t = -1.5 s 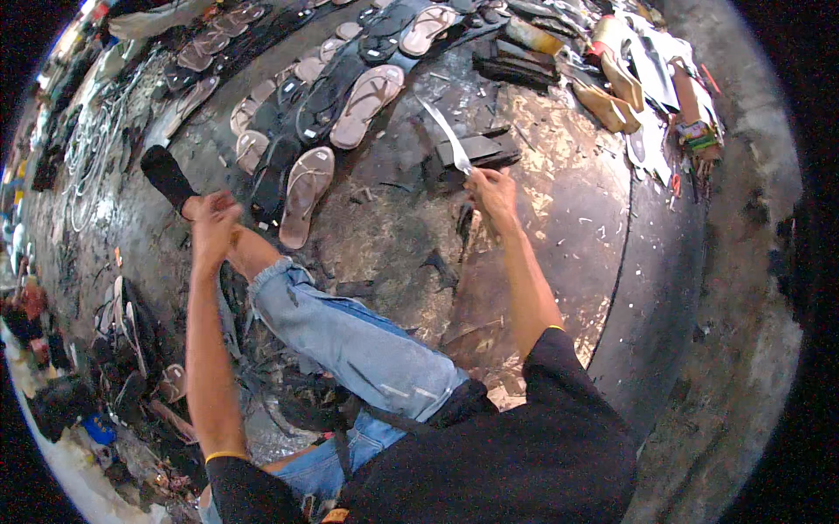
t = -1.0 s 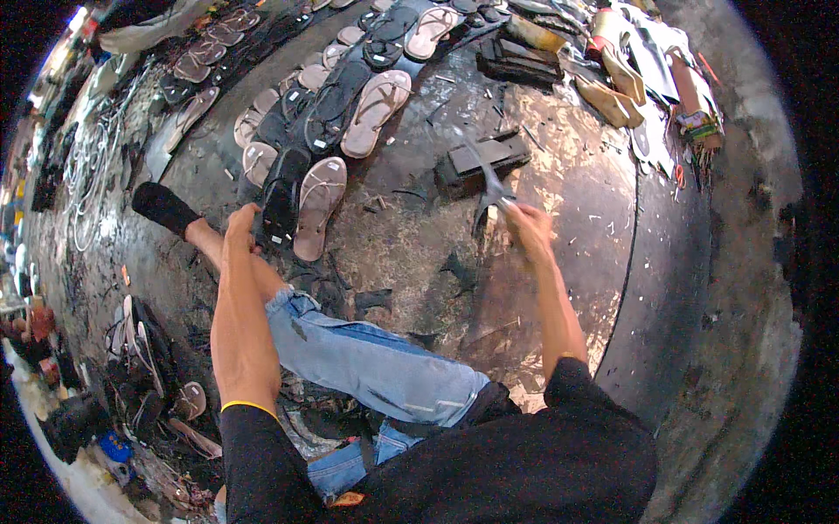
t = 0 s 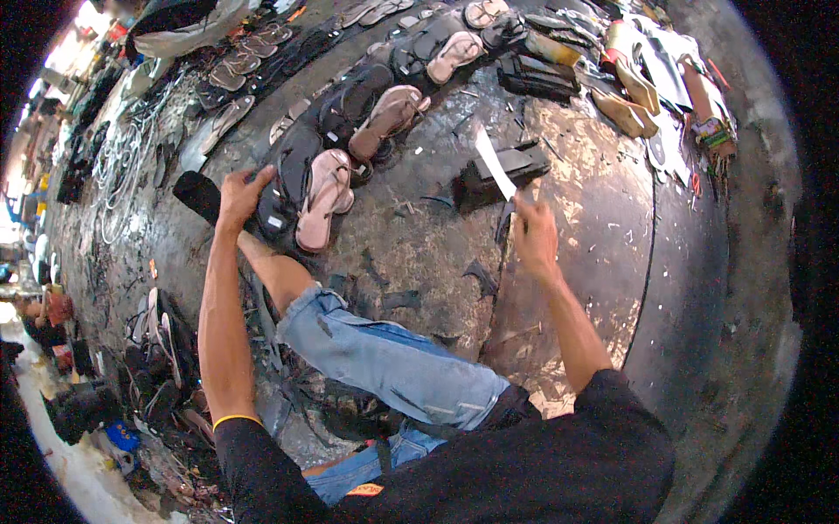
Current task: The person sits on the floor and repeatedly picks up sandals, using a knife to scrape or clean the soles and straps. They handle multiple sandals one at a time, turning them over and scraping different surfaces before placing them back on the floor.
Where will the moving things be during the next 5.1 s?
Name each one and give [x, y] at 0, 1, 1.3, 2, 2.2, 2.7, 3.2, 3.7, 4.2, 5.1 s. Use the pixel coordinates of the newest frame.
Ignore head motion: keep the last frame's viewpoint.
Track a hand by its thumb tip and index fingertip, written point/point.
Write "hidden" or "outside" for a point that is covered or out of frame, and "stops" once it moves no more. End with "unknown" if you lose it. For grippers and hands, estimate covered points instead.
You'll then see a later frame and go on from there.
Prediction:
long-bladed knife: [505, 183] [504, 178] [513, 177] [504, 213] [538, 153] [503, 167] [501, 185] [520, 179] [495, 210] [294, 333]
sandal pair on rubber sheet: [305, 194] [281, 308] [281, 308] [218, 328] [238, 349] [235, 352] [223, 351] [219, 354] [229, 357] [225, 381]
sandal pair on rubber sheet: [372, 115] [301, 202] [301, 202] [277, 219] [287, 240] [287, 246] [278, 244] [269, 247] [268, 243] [233, 283]
sandal pair on rubber sheet: [439, 52] [345, 98] [345, 98] [321, 113] [335, 126] [335, 134] [329, 131] [317, 132] [312, 128] [277, 183]
left hand: [271, 165]/[258, 176] [220, 370]/[227, 363] [331, 336]/[343, 332] [248, 285]/[249, 286] [260, 310]/[261, 306] [254, 320]/[255, 315] [248, 316]/[250, 311] [243, 316]/[246, 310] [247, 314]/[249, 311] [237, 348]/[251, 346]
right hand: [523, 223]/[518, 201] [521, 196]/[518, 192] [527, 196]/[525, 201] [527, 235]/[524, 214] [543, 185]/[544, 166] [518, 182]/[515, 175] [523, 200]/[523, 206] [531, 211]/[532, 195] [509, 241]/[513, 222] [298, 341]/[320, 341]

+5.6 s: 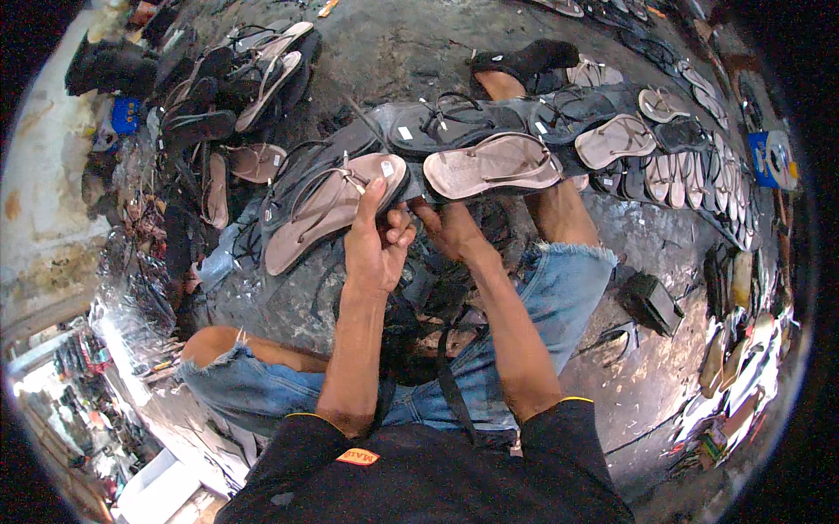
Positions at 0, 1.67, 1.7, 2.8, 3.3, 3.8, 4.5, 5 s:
long-bladed knife: [409, 186] [651, 287] [647, 285] [479, 228] [416, 170] [387, 120] [629, 236] [654, 316]
sandal pair on rubber sheet: [324, 199] [266, 248] stops
sandal pair on rubber sheet: [478, 147] [475, 155] [474, 154] [344, 159] [332, 175] [327, 168] [227, 204] [227, 204]
sandal pair on rubber sheet: [600, 128] [600, 121] [603, 123] [505, 118] [497, 123] [496, 123] [499, 147] [411, 143]
pink sandal on rubber backing: [662, 105] [666, 107] [668, 111] [610, 103] [602, 102] [607, 107] [614, 93] [586, 142]
black sandal on rubber backing: [682, 134] [683, 136] [683, 140] [625, 138] [618, 137] [622, 142] [631, 133] [577, 178]
left hand: [375, 181]/[390, 193] [415, 171]/[413, 172] [413, 168]/[413, 170] [391, 148]/[399, 158] [382, 158]/[392, 167] [374, 152]/[389, 163] [377, 203]/[386, 203] [420, 137]/[426, 131]
right hand: [412, 207]/[410, 190] [620, 308]/[595, 322] [616, 307]/[591, 322] [480, 276]/[484, 279] [432, 203]/[429, 195] [401, 180]/[396, 172] [586, 265]/[564, 287] [615, 324]/[602, 333]

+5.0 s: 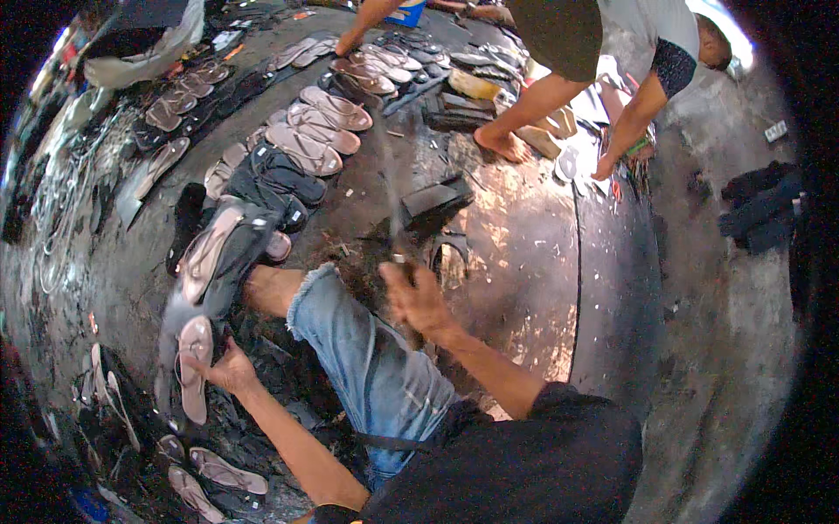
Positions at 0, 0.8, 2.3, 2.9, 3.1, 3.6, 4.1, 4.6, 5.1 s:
long-bladed knife: [396, 223] [245, 389] [464, 228] [102, 284] [74, 312] [184, 343] [269, 355] [273, 373] [255, 358]
sandal pair on rubber sheet: [184, 367] [190, 426] [194, 401] stops
pink sandal on rubber backing: [210, 252] [142, 369] [202, 321] outside [165, 521] [200, 457] [184, 429] [166, 415] [161, 413]
black sandal on rubber backing: [239, 266] [188, 355] [259, 302] [190, 407] [169, 412] [232, 375] [222, 356] [215, 347] [213, 342]
left hand: [190, 352]/[194, 340] [185, 393]/[201, 387] [224, 320]/[212, 304] [207, 462]/[181, 442] [204, 438]/[172, 435] [278, 415]/[272, 412] [237, 389]/[261, 384] [229, 381]/[250, 379] [231, 380]/[249, 382]
right hand: [380, 272]/[389, 284] [270, 407]/[289, 403] [442, 263]/[449, 263] [217, 407]/[194, 364] [207, 418]/[185, 374] [221, 354]/[232, 358] [298, 383]/[305, 377] [297, 389]/[313, 380] [276, 366]/[286, 356]

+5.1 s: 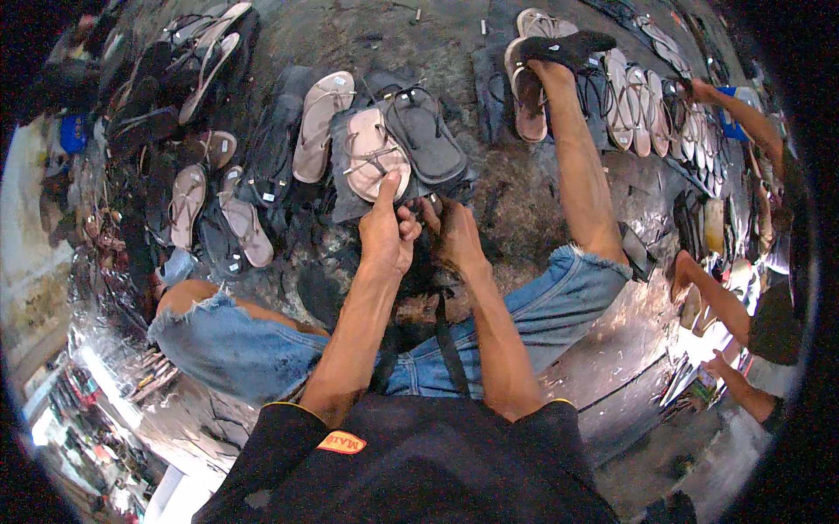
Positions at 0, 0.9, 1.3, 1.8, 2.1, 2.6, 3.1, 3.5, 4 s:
long-bladed knife: [412, 177] [475, 144] [578, 101] [474, 263] [412, 350] [326, 321] [380, 147] [383, 261] [368, 305]
pink sandal on rubber backing: [375, 155] [370, 222] [374, 273] [310, 399] [331, 412] [339, 404] [225, 229] [273, 298] [284, 269]
black sandal on rubber backing: [426, 134] [381, 118] stops
left hand: [391, 175]/[400, 194] [359, 277]/[379, 296] [386, 390]/[378, 347] [272, 369]/[268, 316] [298, 382]/[292, 330] [330, 378]/[317, 336] [267, 239]/[259, 200] [306, 319]/[300, 274] [297, 284]/[311, 281]
right hand: [423, 205]/[434, 206] [371, 129]/[380, 139] [419, 216]/[410, 188] [444, 355]/[438, 324] [457, 400]/[466, 385] [390, 343]/[397, 317] [413, 272]/[404, 266] [457, 349]/[467, 336] [406, 360]/[412, 343]

